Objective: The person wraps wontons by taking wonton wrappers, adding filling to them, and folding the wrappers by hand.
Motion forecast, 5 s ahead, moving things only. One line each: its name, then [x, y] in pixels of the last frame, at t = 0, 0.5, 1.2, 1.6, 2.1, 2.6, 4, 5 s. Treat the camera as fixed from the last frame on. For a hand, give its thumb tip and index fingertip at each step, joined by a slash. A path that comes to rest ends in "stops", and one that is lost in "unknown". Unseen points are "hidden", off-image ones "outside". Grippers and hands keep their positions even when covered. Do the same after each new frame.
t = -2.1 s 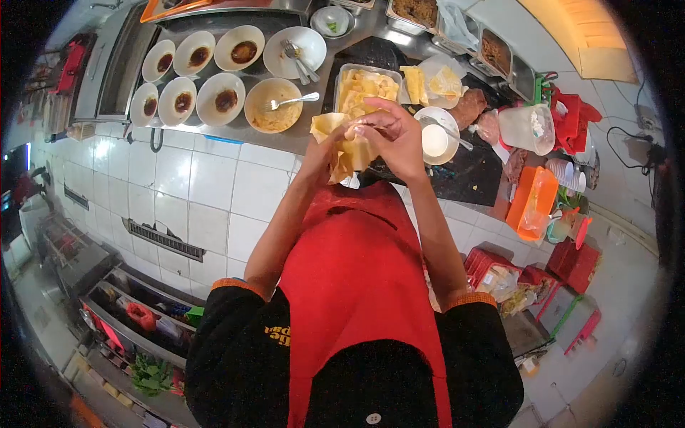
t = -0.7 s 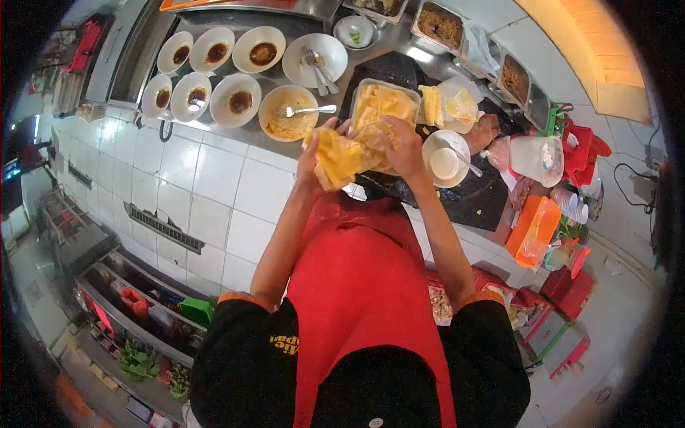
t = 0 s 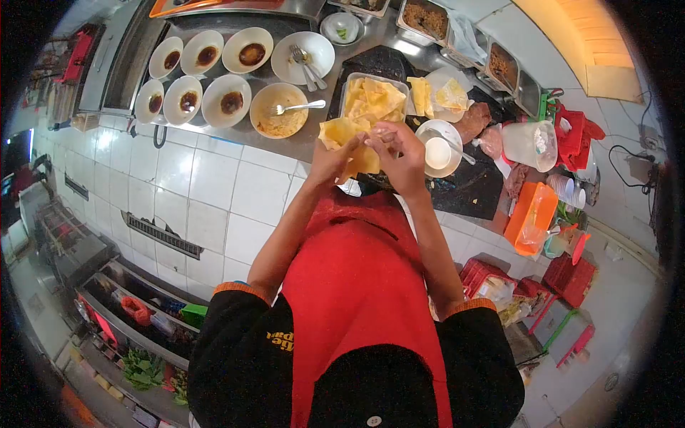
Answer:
bunch of yellow wonton wrappers: [348, 146] [350, 148] [355, 154] [320, 160] [332, 152] [364, 153] [363, 160] [349, 156]
single yellow wonton wrapper: hidden hidden [371, 158] [368, 127] hidden hidden hidden hidden
left hand: [362, 136]/[358, 126] [366, 143]/[361, 134] [359, 142]/[353, 135] [299, 132]/[319, 118] [319, 127]/[336, 107] [371, 140]/[373, 133] [367, 148]/[367, 144] [337, 125]/[355, 110]
right hand: [370, 144]/[377, 126] [370, 153]/[369, 126] [375, 145]/[376, 130] [389, 105]/[391, 95] [363, 128]/[368, 117] [381, 151]/[391, 137] [385, 156]/[382, 137] [367, 147]/[369, 134]

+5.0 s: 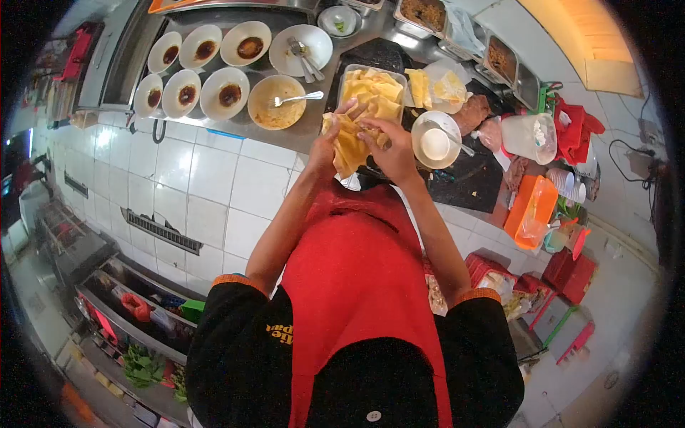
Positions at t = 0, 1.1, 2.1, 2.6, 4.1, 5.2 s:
bunch of yellow wonton wrappers: [346, 144] [358, 145] [357, 147] [352, 154] [311, 148] [337, 147]
left hand: [334, 114]/[352, 99] [375, 139]/[372, 130] [367, 133]/[363, 127] [354, 142]/[355, 134] [291, 125]/[307, 109] [315, 118]/[345, 108]
right hand: [364, 136]/[366, 123] [380, 155]/[383, 132] [386, 141]/[386, 123] [372, 149]/[371, 135] [341, 161]/[346, 141] [353, 147]/[357, 132]

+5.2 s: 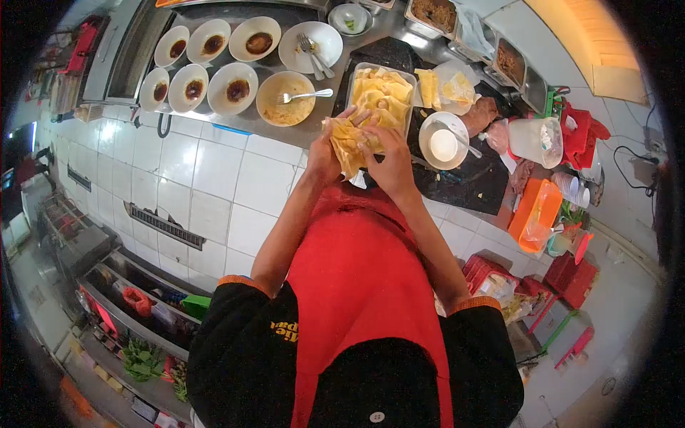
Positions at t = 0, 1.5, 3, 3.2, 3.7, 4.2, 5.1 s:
bunch of yellow wonton wrappers: [347, 146] [364, 143] [367, 146] [376, 152] stops
left hand: [326, 115]/[356, 106] [370, 134]/[368, 127] [374, 134]/[371, 125] [385, 144]/[378, 128] [386, 138]/[382, 130] [397, 142]/[387, 127] [395, 147]/[391, 133]
right hand: [363, 146]/[367, 131] [390, 126]/[395, 117] [398, 145]/[408, 136] [396, 143]/[406, 132] [426, 149]/[431, 139] [430, 153]/[438, 141] [407, 151]/[412, 129]

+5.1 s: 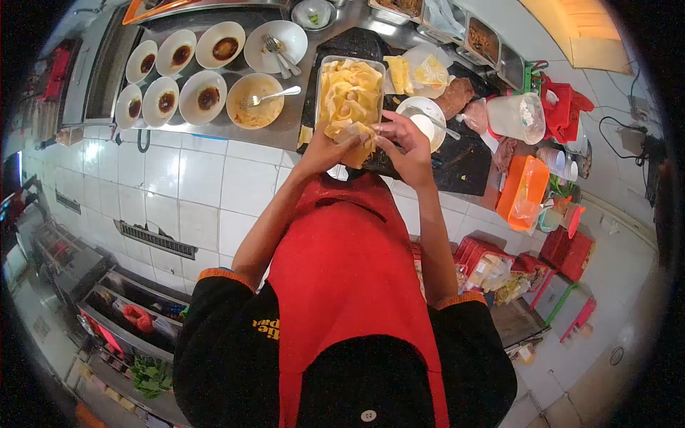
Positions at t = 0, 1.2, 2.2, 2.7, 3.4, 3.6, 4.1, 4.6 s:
bunch of yellow wonton wrappers: [350, 142] [349, 139] [320, 142] [272, 160] [288, 166] [298, 168] [335, 169] [372, 145]
single yellow wonton wrapper: hidden [364, 144] [353, 147] [341, 125] hidden hidden hidden hidden
left hand: [365, 137]/[360, 123] [355, 126]/[354, 121] [336, 149]/[330, 130] [261, 146]/[261, 136] [286, 161]/[288, 145] [294, 154]/[295, 141] [339, 153]/[334, 122] [388, 141]/[379, 131]
right hand: [377, 140]/[381, 118] [375, 145]/[379, 129] [368, 138]/[371, 131] [348, 114]/[351, 108] [289, 252]/[279, 229] [294, 274]/[279, 253] [348, 170]/[347, 151] [405, 146]/[408, 135]

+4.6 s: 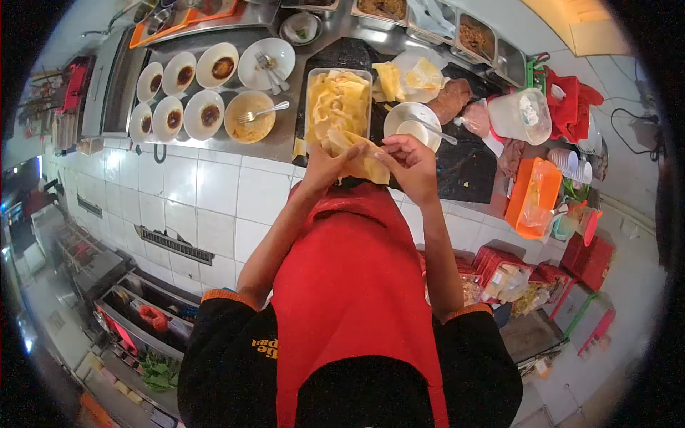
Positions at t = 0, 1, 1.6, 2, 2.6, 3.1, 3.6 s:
bunch of yellow wonton wrappers: [348, 155] [360, 150] [346, 156] [311, 160] [287, 168] [314, 123] [322, 108]
single yellow wonton wrapper: [370, 164] [379, 157] [363, 163] [359, 101] [336, 88] hidden hidden
left hand: [363, 150]/[357, 140] [376, 144]/[356, 139] [356, 144]/[350, 135] [311, 140]/[310, 138] [272, 150]/[281, 145] [307, 115]/[312, 108] [307, 97]/[310, 88]
right hand: [380, 154]/[383, 143] [387, 158]/[387, 136] [368, 142]/[368, 124] [370, 95]/[371, 90] [345, 87]/[342, 79] [324, 114]/[326, 93] [328, 97]/[338, 75]

